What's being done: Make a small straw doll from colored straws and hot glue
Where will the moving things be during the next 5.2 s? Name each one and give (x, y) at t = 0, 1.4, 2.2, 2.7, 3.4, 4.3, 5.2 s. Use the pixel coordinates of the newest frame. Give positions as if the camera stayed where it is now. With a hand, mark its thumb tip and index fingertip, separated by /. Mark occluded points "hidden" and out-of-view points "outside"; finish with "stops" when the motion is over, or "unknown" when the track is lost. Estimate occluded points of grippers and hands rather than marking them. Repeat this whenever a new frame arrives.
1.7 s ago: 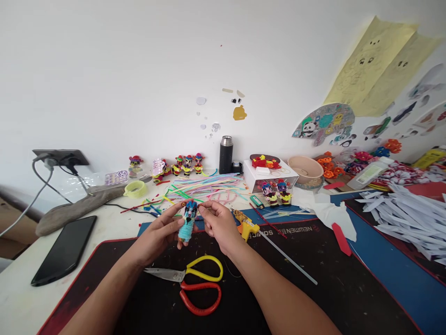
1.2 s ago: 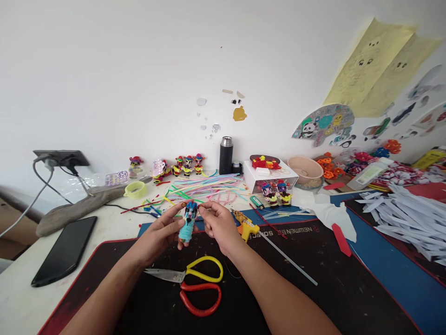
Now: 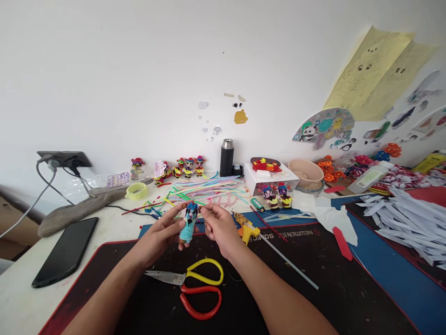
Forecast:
small doll with turquoise dress: (189, 223) (185, 216) (185, 216) (189, 219) (189, 220) (189, 219) (182, 211)
left hand: (187, 221)/(189, 203) (184, 214)/(184, 197) (184, 215)/(186, 198) (188, 217)/(190, 199) (188, 218)/(190, 200) (188, 217)/(189, 201) (182, 211)/(182, 203)
right hand: (200, 207)/(200, 213) (198, 215)/(202, 222) (192, 214)/(198, 219) (188, 220)/(198, 224) (187, 220)/(197, 225) (186, 221)/(196, 225) (185, 222)/(191, 224)

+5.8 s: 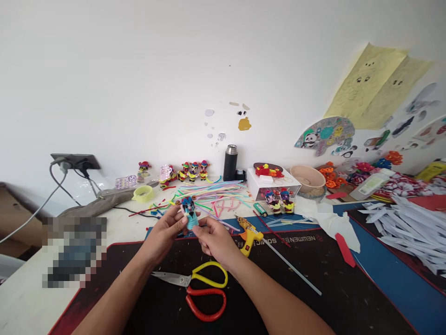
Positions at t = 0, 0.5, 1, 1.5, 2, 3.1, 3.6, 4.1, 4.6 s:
left hand: (191, 216)/(188, 213) (189, 219)/(188, 206) (194, 222)/(188, 197) (186, 212)/(186, 203) (187, 213)/(186, 203) (191, 218)/(191, 205) (194, 222)/(190, 209) stops
right hand: (191, 226)/(196, 228) (193, 225)/(193, 231) (188, 230)/(193, 228) (187, 232)/(187, 230) (187, 233)/(186, 231) (191, 226)/(190, 228) (189, 232)/(196, 230) (191, 227)/(198, 227) (193, 225)/(198, 227)

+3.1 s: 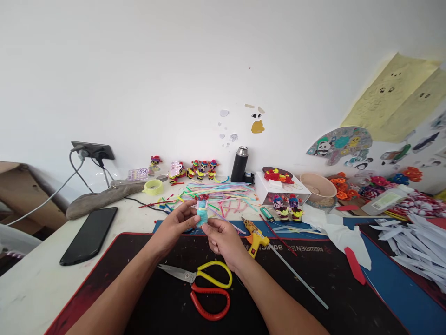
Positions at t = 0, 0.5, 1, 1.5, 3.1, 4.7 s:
right hand: (201, 223)/(199, 226) (198, 229)/(204, 228) (201, 224)/(206, 225) stops

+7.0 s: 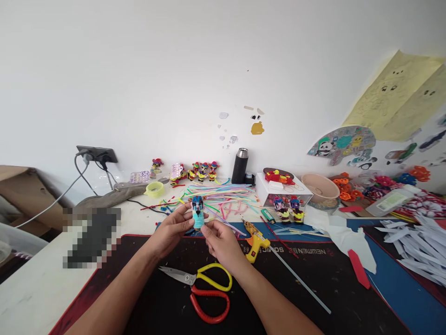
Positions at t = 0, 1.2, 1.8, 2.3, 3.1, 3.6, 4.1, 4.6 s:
small doll with turquoise dress: (198, 212) (176, 200) (158, 225) (155, 229) stops
left hand: (196, 221)/(196, 208) (173, 204)/(175, 198) (158, 226)/(155, 225) (152, 228)/(154, 227) (159, 238)/(148, 234) (157, 238)/(148, 236) (157, 235)/(148, 235) (176, 255)/(175, 259)
right hand: (199, 224)/(204, 233) (203, 222)/(207, 232) (199, 228)/(203, 239) (194, 238)/(196, 245) (187, 261)/(189, 262) (187, 263)/(188, 264) (188, 255)/(186, 260) (203, 227)/(204, 237)

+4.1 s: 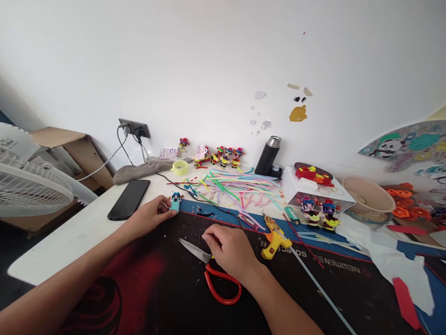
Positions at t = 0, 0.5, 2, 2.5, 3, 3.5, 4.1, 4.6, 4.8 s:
bunch of thin red strips: (182, 182) (182, 182) (182, 182) (182, 182) (182, 182) (182, 182) (188, 179) (184, 177) (178, 169)
left hand: (179, 210)/(171, 208) (195, 234)/(194, 236) (239, 258)/(233, 255) (263, 256)/(265, 262) (312, 249)/(311, 252) (332, 212)/(335, 212) (182, 182)/(182, 182) (179, 174)/(176, 178) (171, 169)/(168, 173)
right hand: (206, 235)/(203, 239) (225, 213)/(223, 223) (257, 191)/(256, 208) (252, 191)/(250, 207) (250, 193)/(248, 206) (245, 199)/(244, 217) (230, 207)/(233, 221) (224, 212)/(229, 226) (223, 213)/(228, 227)

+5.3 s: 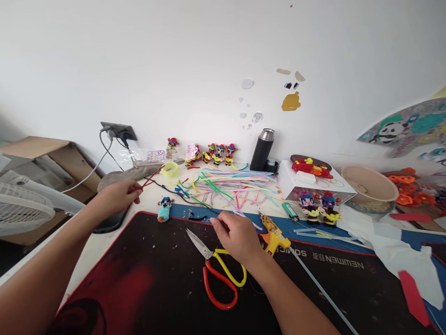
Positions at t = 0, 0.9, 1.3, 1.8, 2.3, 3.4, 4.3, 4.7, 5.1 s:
bunch of thin red strips: (141, 187) (144, 192) (149, 202) (149, 203) stops
left hand: (142, 190)/(140, 195) (152, 191)/(148, 198) (151, 204)/(144, 203) (147, 207)/(145, 208) (143, 204)/(144, 206) (229, 200)/(232, 198) (223, 193)/(223, 196) (218, 191)/(219, 192) (222, 199)/(224, 201)
right hand: (213, 218)/(220, 232) (209, 225)/(217, 236) (210, 226)/(216, 235) (209, 227)/(216, 236) (208, 228)/(214, 235) (249, 189)/(246, 205) (243, 193)/(241, 209) (248, 189)/(247, 205) (244, 193)/(241, 208)

